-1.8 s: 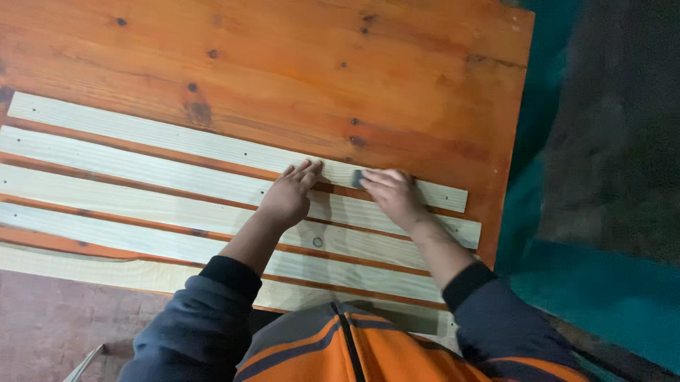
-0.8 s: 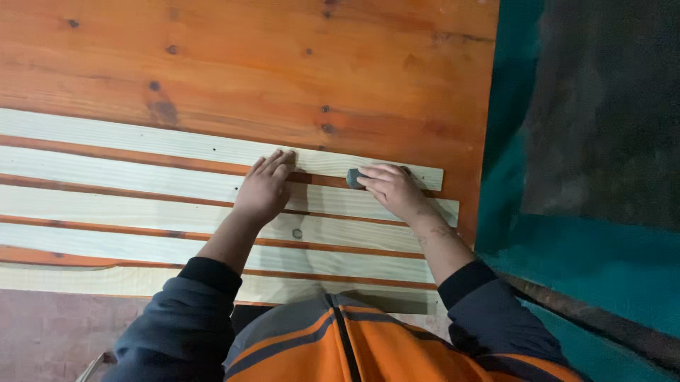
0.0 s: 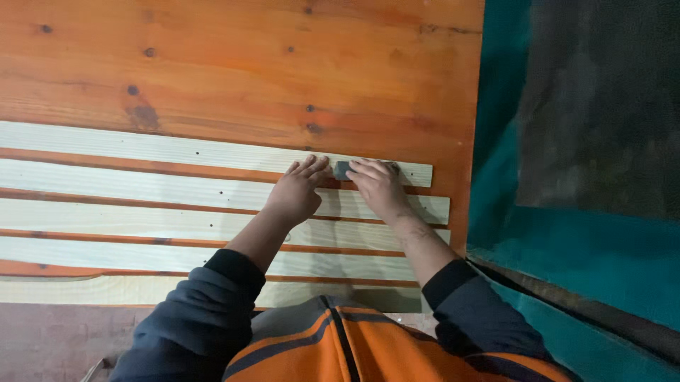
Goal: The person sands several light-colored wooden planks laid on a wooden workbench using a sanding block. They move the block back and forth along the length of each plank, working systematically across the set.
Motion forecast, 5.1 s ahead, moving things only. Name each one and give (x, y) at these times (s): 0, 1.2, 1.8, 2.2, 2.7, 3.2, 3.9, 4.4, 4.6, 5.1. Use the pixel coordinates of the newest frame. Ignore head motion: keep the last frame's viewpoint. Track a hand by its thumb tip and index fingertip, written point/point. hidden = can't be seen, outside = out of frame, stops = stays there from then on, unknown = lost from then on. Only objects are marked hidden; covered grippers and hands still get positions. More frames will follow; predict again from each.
dark gray sanding block: (364, 171) (370, 163) (385, 173) (387, 172) (397, 175) (423, 171) (430, 177) (420, 199) (412, 203) (406, 200)
left hand: (314, 195)/(329, 172) (314, 191)/(329, 171) (325, 195)/(332, 167) (324, 194)/(329, 168) (332, 199)/(339, 166) (346, 206)/(358, 174) (348, 200)/(359, 171) (314, 214)/(330, 183) (298, 210)/(306, 188) (290, 209)/(297, 190)
right hand: (354, 177)/(344, 173) (356, 169)/(350, 162) (373, 180)/(363, 174) (374, 178)/(369, 172) (383, 187)/(377, 174) (415, 178)/(403, 170) (421, 182)/(412, 178) (416, 205)/(412, 203) (403, 210)/(402, 209) (396, 208)/(395, 206)

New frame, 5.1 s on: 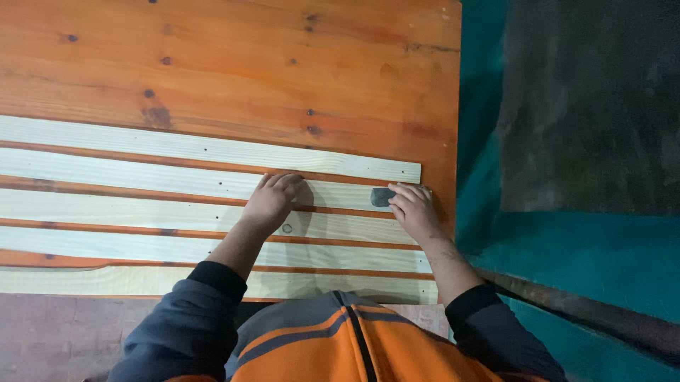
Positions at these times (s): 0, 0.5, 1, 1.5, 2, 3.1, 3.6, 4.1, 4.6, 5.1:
dark gray sanding block: (398, 196) (376, 198) (237, 221) (150, 199) (93, 183) outside outside outside (6, 160) (9, 163)
left hand: (291, 205)/(298, 188) (231, 220)/(227, 192) (73, 276)/(74, 248) (0, 242)/(6, 226) outside outside outside outside outside outside
right hand: (389, 204)/(388, 203) (377, 205)/(376, 204) (238, 228)/(236, 224) (149, 208)/(150, 194) (93, 196)/(66, 187) outside outside (1, 168)/outside (12, 175)/outside (12, 177)/outside

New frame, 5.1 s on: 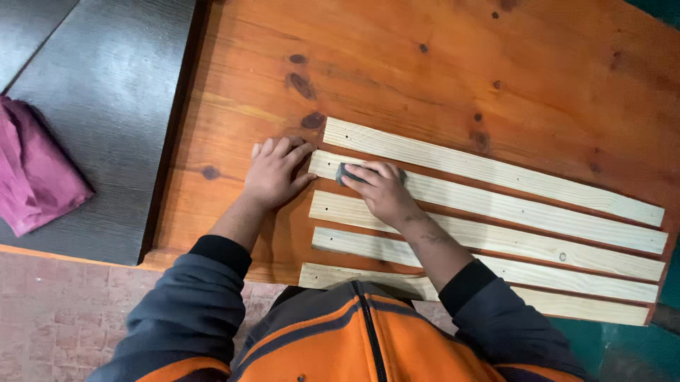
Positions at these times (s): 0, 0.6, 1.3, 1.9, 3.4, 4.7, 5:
dark gray sanding block: (368, 176) (362, 176) (375, 175) (365, 173) (397, 174) (388, 186) (395, 186)
left hand: (313, 178)/(311, 148) (309, 180)/(311, 149) (312, 191)/(326, 164) (309, 194)/(325, 165) (307, 190)/(325, 164) (335, 197)/(344, 168) (332, 199)/(343, 168)
right hand: (362, 188)/(342, 179) (341, 200)/(336, 174) (364, 188)/(356, 178) (361, 183)/(349, 179) (391, 184)/(382, 180) (383, 194)/(365, 188) (386, 193)/(369, 188)

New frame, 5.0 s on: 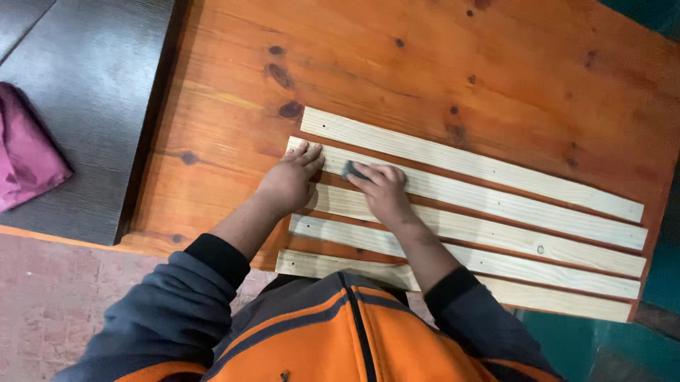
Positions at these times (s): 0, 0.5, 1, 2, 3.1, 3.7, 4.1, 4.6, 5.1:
dark gray sanding block: (372, 175) (370, 174) (368, 174) (375, 164) (356, 169) (384, 168) (413, 178) (413, 178) (419, 188)
left hand: (311, 188)/(322, 158) (308, 184)/(323, 158) (303, 185)/(321, 159) (300, 184)/(319, 160) (311, 187)/(323, 154) (309, 181)/(322, 157) (334, 189)/(348, 167) stops
right hand: (364, 183)/(347, 178) (365, 180)/(346, 176) (358, 181)/(343, 176) (370, 175)/(352, 165) (345, 179)/(330, 170) (376, 176)/(363, 169) (409, 185)/(397, 180) (408, 187)/(394, 176) (407, 198)/(398, 187)

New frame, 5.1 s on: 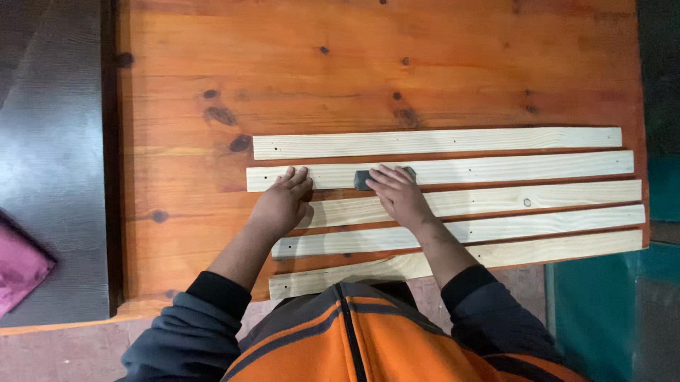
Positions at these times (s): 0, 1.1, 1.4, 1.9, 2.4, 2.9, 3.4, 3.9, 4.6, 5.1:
dark gray sanding block: (384, 178) (349, 182) (377, 178) (370, 182) (370, 180) (372, 176) (387, 169) (377, 168) (354, 167) (354, 178)
left hand: (303, 204)/(311, 181) (303, 205)/(311, 180) (304, 206)/(311, 180) (303, 204)/(310, 180) (304, 203)/(310, 181) (320, 205)/(314, 175) (343, 203)/(324, 173) (331, 208)/(322, 175) (328, 205)/(324, 175) (323, 203)/(322, 175)
right hand: (376, 191)/(364, 183) (347, 194)/(336, 185) (375, 188)/(365, 181) (368, 189)/(362, 183) (368, 188)/(356, 175) (366, 189)/(353, 173) (387, 182)/(369, 170) (380, 179)/(360, 167) (355, 180)/(339, 169) (357, 187)/(336, 185)

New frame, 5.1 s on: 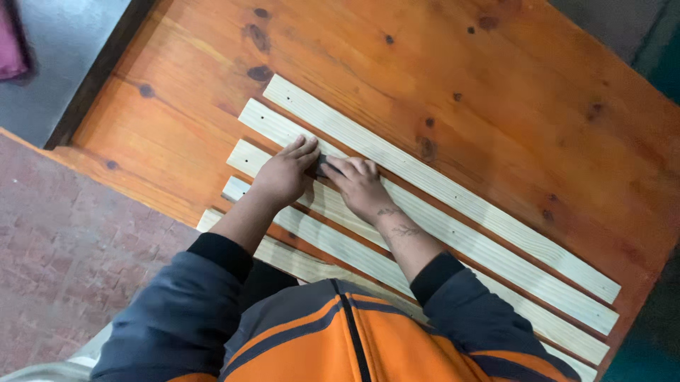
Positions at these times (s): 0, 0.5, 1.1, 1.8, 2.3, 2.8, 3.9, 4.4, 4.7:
dark gray sanding block: (342, 171) (353, 176) (377, 195) (368, 184) (374, 182) (379, 185) (406, 198) (398, 208) (389, 197)
left hand: (301, 176)/(317, 151) (301, 175)/(317, 149) (305, 176)/(320, 151) (322, 190)/(337, 169) stops
right hand: (340, 181)/(321, 166) (349, 188)/(334, 170) (375, 205)/(358, 189) (363, 192)/(348, 177) (372, 195)/(356, 177) (375, 197)/(360, 180) (401, 208)/(388, 192) (393, 216)/(377, 205) (383, 204)/(367, 191)

